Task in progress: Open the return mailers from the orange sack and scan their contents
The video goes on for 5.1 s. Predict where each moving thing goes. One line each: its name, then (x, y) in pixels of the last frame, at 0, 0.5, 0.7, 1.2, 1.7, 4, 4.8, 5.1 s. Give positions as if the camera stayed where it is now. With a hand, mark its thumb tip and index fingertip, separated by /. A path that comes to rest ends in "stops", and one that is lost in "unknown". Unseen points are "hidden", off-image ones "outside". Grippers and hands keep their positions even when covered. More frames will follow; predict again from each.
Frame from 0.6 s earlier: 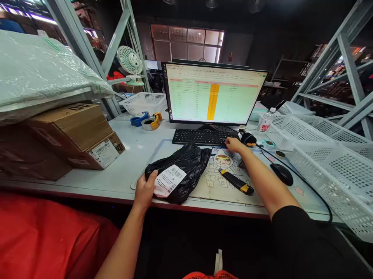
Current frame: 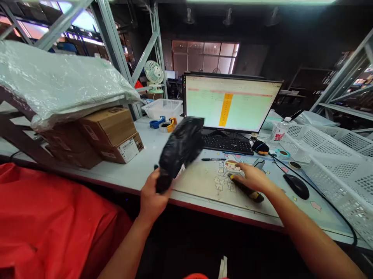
black plastic mailer: (181, 151) (206, 181) (198, 184) (204, 189) (200, 188) hidden hidden hidden
grey barcode scanner: (258, 164) (258, 164) (258, 164) (258, 164) (258, 164) (258, 164) (273, 170) (294, 183)
black and yellow utility knife: (247, 188) (247, 174) (219, 186) (246, 182) (255, 187) stops
white bag with pale yellow item: hidden hidden hidden hidden hidden (197, 160) (206, 156) (209, 159)
left hand: (171, 178)/(169, 172) (194, 184)/(194, 176) (193, 175)/(195, 176) (198, 177)/(196, 176) (195, 167)/(196, 172) (193, 160)/(189, 152) (195, 175)/(191, 180) (197, 175)/(193, 180)
right hand: (234, 173)/(234, 165) (249, 181)/(243, 172) (220, 189)/(213, 182) (248, 185)/(247, 176) (198, 185)/(195, 174) outside (262, 173)/(264, 173) (263, 179)/(258, 170)

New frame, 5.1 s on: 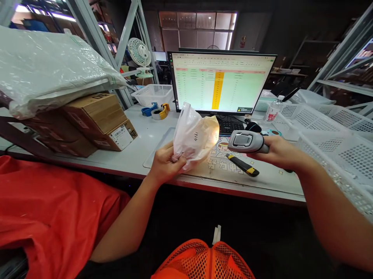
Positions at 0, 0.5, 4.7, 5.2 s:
grey barcode scanner: (249, 143) (260, 146) hidden hidden
left hand: (184, 155)/(180, 160) (187, 157)/(188, 160) (42, 241)/(35, 245) unknown
right hand: (247, 155)/(243, 148) (257, 160)/(254, 153) unknown

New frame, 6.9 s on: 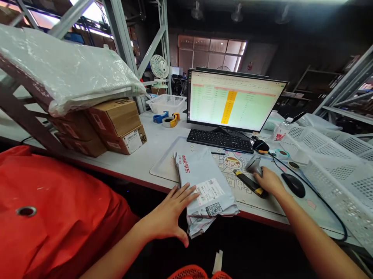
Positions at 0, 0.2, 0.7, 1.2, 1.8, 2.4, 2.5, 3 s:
grey barcode scanner: (255, 166) (261, 173) stops
black and yellow utility knife: (251, 184) (251, 184) (251, 184) (251, 183) (203, 158) (240, 178) (240, 176) (248, 184)
grey JDL mailer with red lettering: (204, 188) (204, 185) (203, 185) (177, 165) (199, 162) (201, 181) (202, 180) (202, 183)
left hand: (189, 237)/(199, 193) (187, 203)/(197, 191) (190, 199)/(196, 190) (171, 177)/(167, 170) (180, 158)/(180, 156) (186, 174)/(184, 160) (195, 180)/(197, 169) (197, 175)/(196, 176)
right hand: (253, 171)/(258, 168) (253, 155)/(257, 150) (236, 147)/(236, 142) (235, 163)/(235, 156) (211, 166)/(202, 150) (240, 180)/(237, 173) (242, 178)/(238, 171) (197, 168)/(190, 161)

